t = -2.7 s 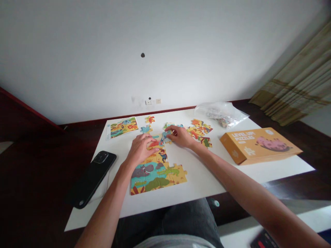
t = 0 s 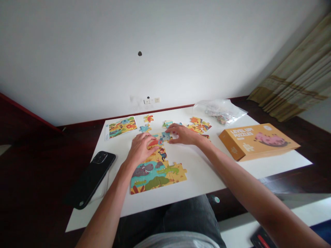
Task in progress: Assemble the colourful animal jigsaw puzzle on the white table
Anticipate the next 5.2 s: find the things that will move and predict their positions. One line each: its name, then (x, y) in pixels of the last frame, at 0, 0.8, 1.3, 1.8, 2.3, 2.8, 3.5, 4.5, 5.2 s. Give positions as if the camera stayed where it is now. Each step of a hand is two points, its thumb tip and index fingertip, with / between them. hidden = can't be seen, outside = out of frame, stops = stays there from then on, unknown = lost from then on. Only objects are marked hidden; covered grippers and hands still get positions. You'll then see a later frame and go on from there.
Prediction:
blue and white jigsaw piece: (166, 136) (166, 136) (172, 139) (170, 139) (170, 138) (171, 136) (173, 144) (169, 149) (170, 147)
right hand: (169, 142)/(164, 133) (170, 142)/(166, 133) (175, 146)/(170, 137) (171, 146)/(166, 138) (171, 146)/(165, 135) (173, 143)/(167, 133) (175, 151)/(168, 143) (170, 152)/(165, 149) (170, 153)/(163, 149)

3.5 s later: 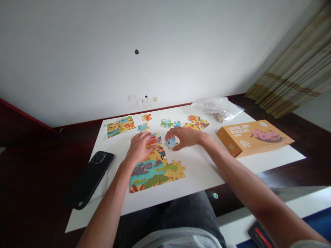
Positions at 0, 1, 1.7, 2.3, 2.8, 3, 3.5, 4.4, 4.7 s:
right hand: (174, 149)/(167, 142) (169, 150)/(164, 147) (169, 151)/(162, 148) (170, 151)/(162, 139) (170, 151)/(161, 141) (170, 151)/(162, 146) (170, 151)/(162, 148) (170, 150)/(163, 148) (168, 147)/(163, 139)

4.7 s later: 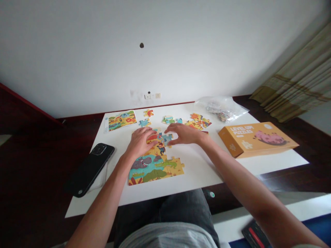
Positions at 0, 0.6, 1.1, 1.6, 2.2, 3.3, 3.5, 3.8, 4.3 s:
blue and white jigsaw piece: (167, 138) (175, 137) (185, 138) stops
blue and yellow jigsaw piece: (145, 123) (145, 123) (145, 123) (143, 122) (166, 121) (165, 132) (167, 131) (169, 130) (167, 127)
left hand: (159, 141)/(157, 134) (160, 142)/(159, 135) (160, 141)/(158, 137) (162, 146)/(159, 150) (161, 141)/(159, 146) (157, 139)/(158, 133) (157, 139)/(158, 133) (162, 144)/(160, 134) (162, 144)/(159, 133)
right hand: (168, 144)/(164, 135) (171, 135)/(169, 132) (168, 125)/(163, 122) (150, 125)/(142, 120) (169, 123)/(170, 125) (170, 132)/(166, 126) (172, 131)/(167, 126) (174, 129)/(167, 122) (172, 127)/(171, 123)

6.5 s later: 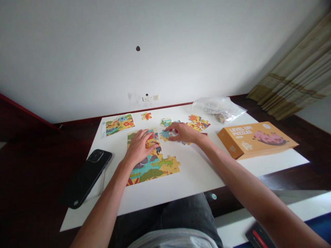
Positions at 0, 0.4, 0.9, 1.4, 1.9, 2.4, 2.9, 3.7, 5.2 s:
small blue jigsaw piece: hidden (177, 123) (177, 123) (177, 123) (177, 123) (177, 123) (178, 124) (163, 130) (162, 133)
left hand: (157, 144)/(154, 133) (157, 144)/(154, 134) (157, 144)/(154, 134) (157, 144)/(154, 134) (157, 144)/(154, 134) (154, 142)/(153, 134) (154, 142)/(153, 134) (160, 148)/(161, 141) (159, 149)/(161, 142)
right hand: (169, 139)/(165, 132) (168, 140)/(165, 136) (166, 143)/(161, 140) (166, 143)/(160, 138) (166, 143)/(159, 140) (184, 118)/(179, 114) (178, 129)/(181, 122) (168, 126)/(166, 122) (165, 129)/(158, 130)

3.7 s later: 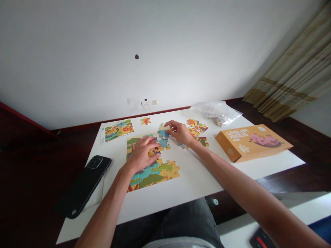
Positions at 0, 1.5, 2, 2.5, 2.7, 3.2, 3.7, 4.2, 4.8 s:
blue and white jigsaw piece: (182, 145) (182, 145) (182, 145) (182, 141) (179, 141) (173, 141) stops
pale green and blue jigsaw piece: (166, 126) (166, 126) (166, 126) (166, 126) (166, 126) (166, 126) (166, 126) (171, 123) (173, 122)
green jigsaw piece: (162, 127) (162, 127) (162, 127) (162, 127) (162, 127) (162, 127) (162, 127) (167, 122) (168, 123)
right hand: (167, 131)/(165, 127) (163, 134)/(157, 135) (174, 129)/(169, 127) (186, 147)/(176, 138) (182, 147)/(173, 141) (174, 146)/(168, 142) (170, 138)/(165, 137) (174, 128)/(169, 124) (174, 127)/(177, 113)

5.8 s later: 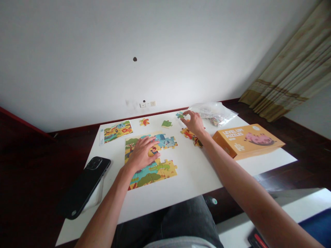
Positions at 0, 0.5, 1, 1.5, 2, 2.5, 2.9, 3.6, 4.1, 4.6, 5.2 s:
pale green and blue jigsaw piece: (180, 115) (178, 120) (178, 120) (178, 120) (178, 120) (177, 121) (173, 127) (168, 131) (168, 133) stops
left hand: (159, 153)/(159, 143) (159, 151)/(160, 143) (159, 144)/(159, 143) (158, 143)/(159, 143) (157, 143)/(158, 143) (157, 146)/(158, 136) (157, 146)/(158, 137) (159, 144)/(158, 137) (161, 144)/(158, 137) stops
right hand: (182, 119)/(182, 116) (202, 113)/(195, 108) (202, 135)/(197, 126) (200, 142)/(197, 133) (186, 130)/(188, 124) (177, 124)/(177, 116) (174, 124)/(171, 119) (168, 130)/(166, 126) (168, 132)/(164, 128) (168, 130)/(165, 129) (173, 127)/(173, 125)

